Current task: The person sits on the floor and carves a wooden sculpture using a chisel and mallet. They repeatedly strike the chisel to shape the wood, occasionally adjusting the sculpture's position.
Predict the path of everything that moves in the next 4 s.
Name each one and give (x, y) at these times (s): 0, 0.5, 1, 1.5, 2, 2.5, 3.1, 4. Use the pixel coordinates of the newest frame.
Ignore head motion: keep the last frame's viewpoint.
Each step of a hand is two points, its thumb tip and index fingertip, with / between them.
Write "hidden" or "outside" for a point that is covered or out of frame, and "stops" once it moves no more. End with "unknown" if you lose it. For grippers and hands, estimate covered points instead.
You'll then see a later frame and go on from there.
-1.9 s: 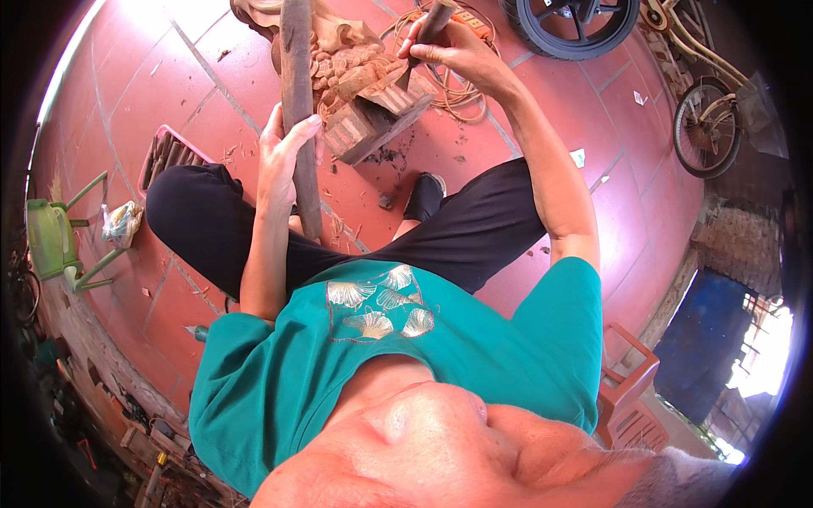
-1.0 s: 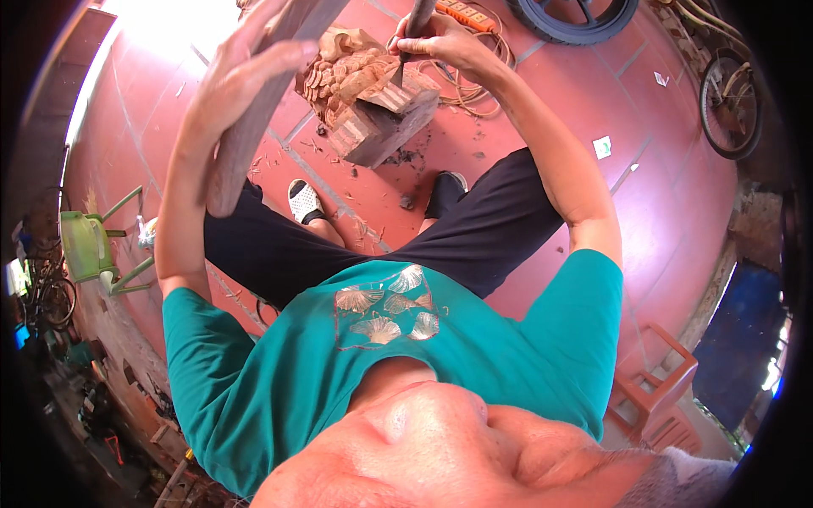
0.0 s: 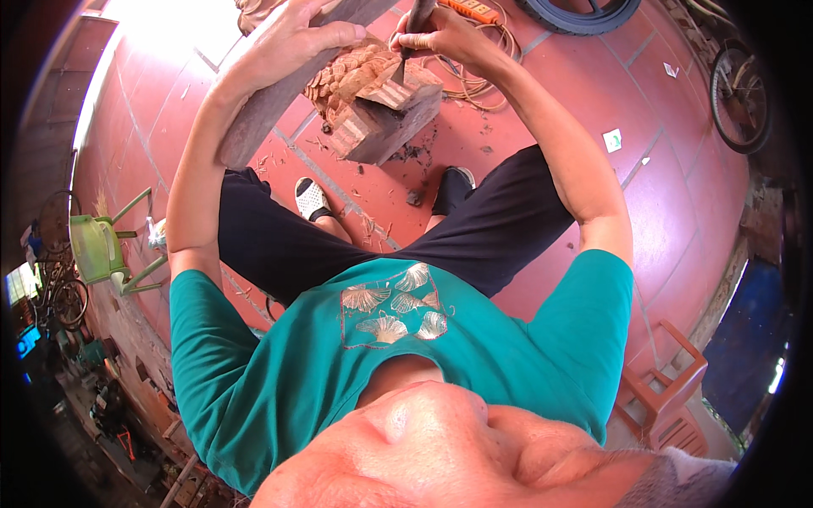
long wooden mallet: (290, 76) (292, 80) (291, 75) (291, 87) (295, 85) (315, 85) (287, 115) (277, 155)
wood carving chisel: (413, 29) (413, 31) (418, 32) (419, 36) (421, 37) (424, 39) (398, 50) (334, 86)
left hand: (354, 34)/outside (357, 43)/outside (360, 33)/outside (370, 44)/outside (374, 28)/outside (379, 47)/outside (303, 91)/(313, 54) (297, 167)/(288, 148)
right hand: (395, 40)/(394, 37) (396, 44)/(395, 40) (398, 46)/(398, 42) (402, 47)/(403, 45) (405, 49)/(405, 47) (406, 51)/(406, 47) (385, 72)/(382, 58) (348, 103)/(330, 86)

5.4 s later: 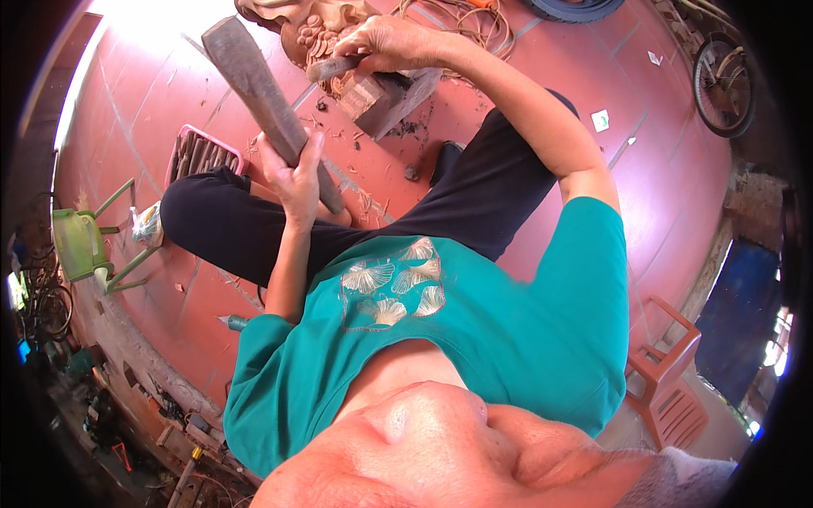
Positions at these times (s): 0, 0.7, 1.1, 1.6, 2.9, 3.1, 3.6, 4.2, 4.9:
long wooden mallet: (276, 117) (286, 126) (306, 131) (295, 134) (287, 146) (293, 137) (289, 136) (297, 137) (316, 135)
wood carving chisel: (343, 65) (343, 60) (342, 67) (342, 109) (333, 104) (329, 100) (329, 98) (333, 91) (340, 89)
left hand: (322, 137)/(302, 133) (326, 134)/(304, 133) (333, 136)/(317, 135) (322, 138)/(309, 133) (321, 152)/(303, 151) (328, 150)/(309, 147) (327, 150)/(309, 135) (328, 148)/(313, 136) (340, 147)/(328, 138)
right hand: (359, 73)/(336, 61) (358, 69)/(347, 62) (354, 73)/(347, 61) (355, 100)/(344, 90) (347, 99)/(336, 87) (345, 98)/(329, 83) (347, 95)/(332, 81) (352, 88)/(333, 75) (357, 87)/(340, 74)

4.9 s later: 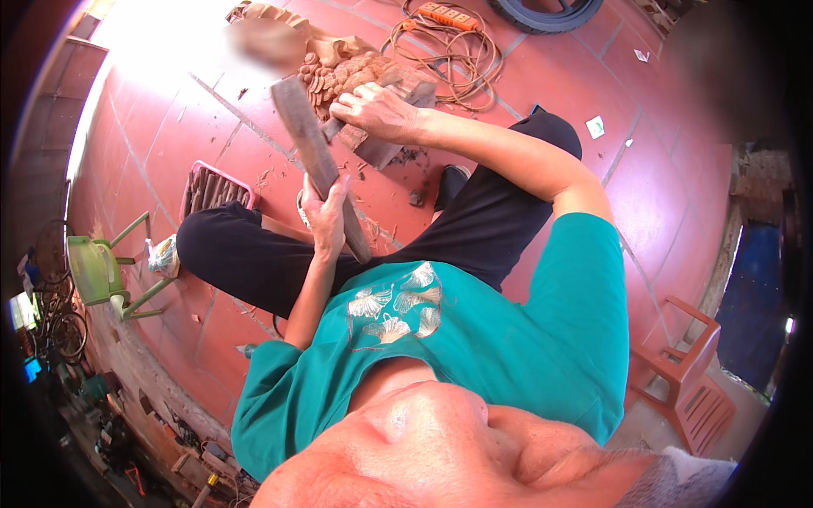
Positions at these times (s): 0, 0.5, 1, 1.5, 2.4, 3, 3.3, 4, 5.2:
long wooden mallet: (319, 166) (313, 166) (292, 173) (299, 174) (297, 172) (301, 171) (316, 168) (316, 166) (308, 165)
left hand: (342, 176)/(330, 169) (335, 176)/(322, 165) (326, 180)/(309, 167) (327, 177)/(315, 169) (322, 177)/(310, 168) (331, 180)/(314, 166) (345, 179)/(330, 168) (344, 178)/(330, 168) (338, 177)/(323, 165)

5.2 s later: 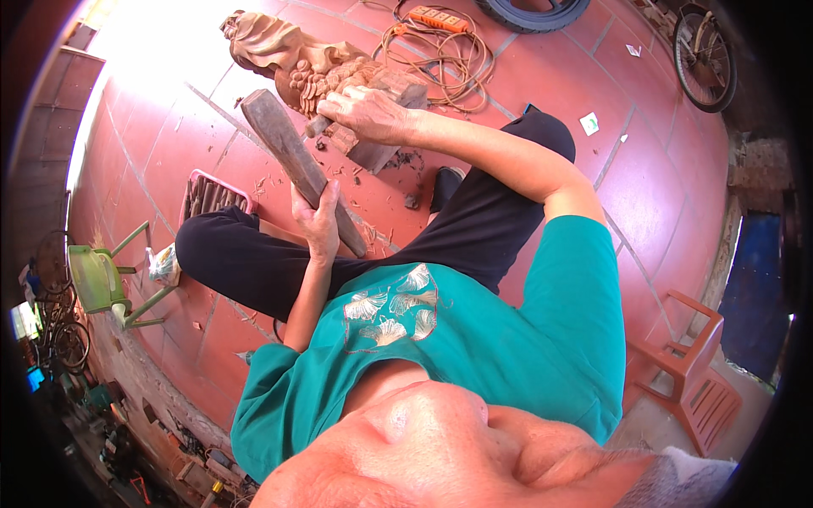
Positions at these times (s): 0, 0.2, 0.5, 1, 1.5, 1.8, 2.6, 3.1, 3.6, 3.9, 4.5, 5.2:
long wooden mallet: (302, 170) (294, 175) (287, 178) (312, 171) (290, 179) (295, 178) (271, 186) (287, 180) (296, 165) (299, 165) stops
wood carving chisel: (325, 121) (324, 117) (324, 117) (325, 119) (323, 118) (322, 119) (334, 45) (345, 26) (357, 42) (347, 60) (334, 136) (328, 122)
left hand: (331, 181)/(317, 170) (330, 181)/(314, 170) (319, 178)/(304, 168) (335, 178)/(324, 169) (315, 178)/(301, 167) (318, 178)/(311, 171) (286, 177)/(283, 177) (303, 174)/(299, 171) (315, 172)/(308, 169) (320, 175)/(310, 171) (324, 183)/(309, 178) (330, 186)/(314, 174)
right hand: (340, 119)/(325, 109) (340, 117)/(320, 105) (341, 116)/(319, 105) (344, 115)/(321, 107) (335, 117)/(322, 106) (340, 117)/(319, 109) (327, 60)/(317, 41) (326, 33)/(323, 15) (344, 55)/(335, 40) (346, 76)/(335, 65) (338, 132)/(334, 123) (336, 124)/(334, 112)

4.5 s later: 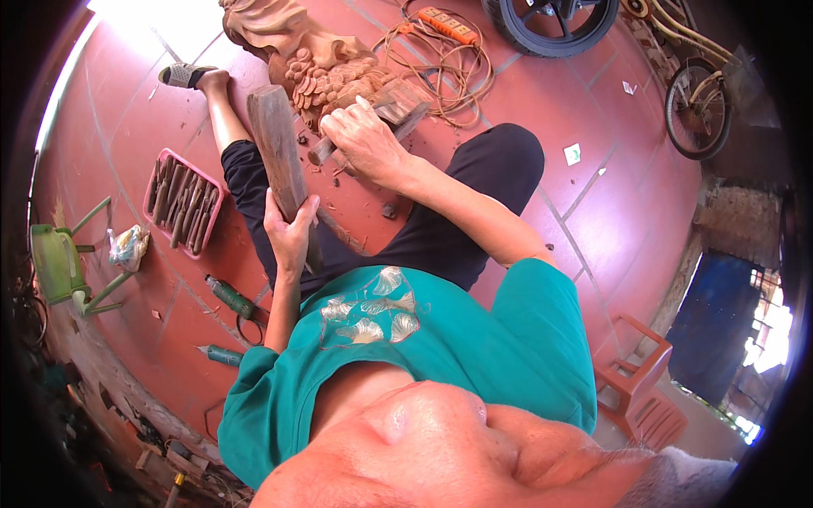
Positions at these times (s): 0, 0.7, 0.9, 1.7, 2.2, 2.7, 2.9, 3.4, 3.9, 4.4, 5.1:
wood carving chisel: (329, 145) (326, 129) (321, 130) (325, 127) (323, 137) (323, 135) (322, 136) (324, 136) (324, 134) (324, 139) (330, 126)
right hand: (334, 141)/(331, 130) (335, 132)/(334, 119) (330, 131)/(330, 118) (337, 127)/(333, 115) (332, 139)/(331, 125) (332, 139)/(331, 123) (331, 139)/(329, 123) (332, 134)/(330, 126) (332, 136)/(332, 120) (332, 140)/(329, 125) (341, 123)/(337, 114)

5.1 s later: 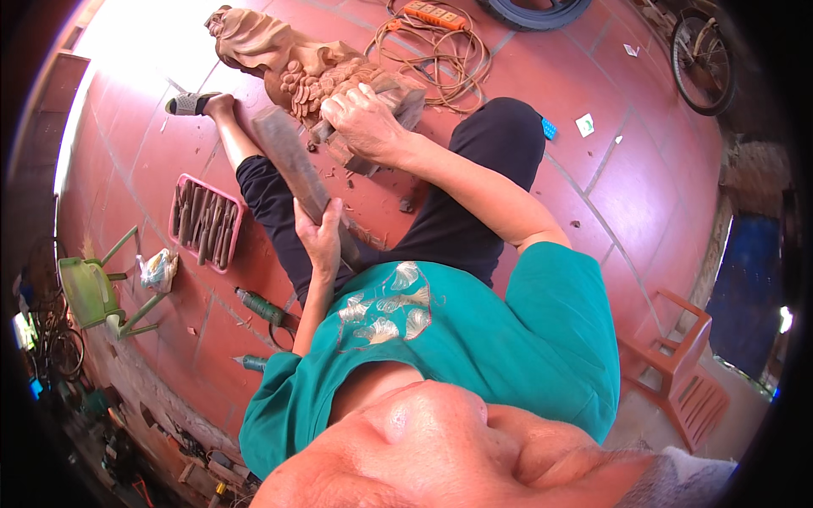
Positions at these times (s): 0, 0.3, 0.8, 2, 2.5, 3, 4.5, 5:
long wooden mallet: (306, 185) (292, 188) (313, 179) (311, 179) (288, 189) (310, 178) (291, 188) (311, 178)
left hand: (332, 198)/(319, 186) (326, 202)/(310, 186) (334, 194)/(319, 179) (328, 190)/(322, 179) (307, 191)/(304, 179) (330, 182)/(326, 175) (319, 191)/(314, 181) (333, 187)/(327, 179)
right hand: (339, 123)/(333, 114) (334, 138)/(330, 122) (339, 123)/(332, 116) (334, 123)/(329, 114) (336, 122)/(329, 113) (338, 118)/(331, 109) (337, 125)/(327, 117) (341, 116)/(331, 110)

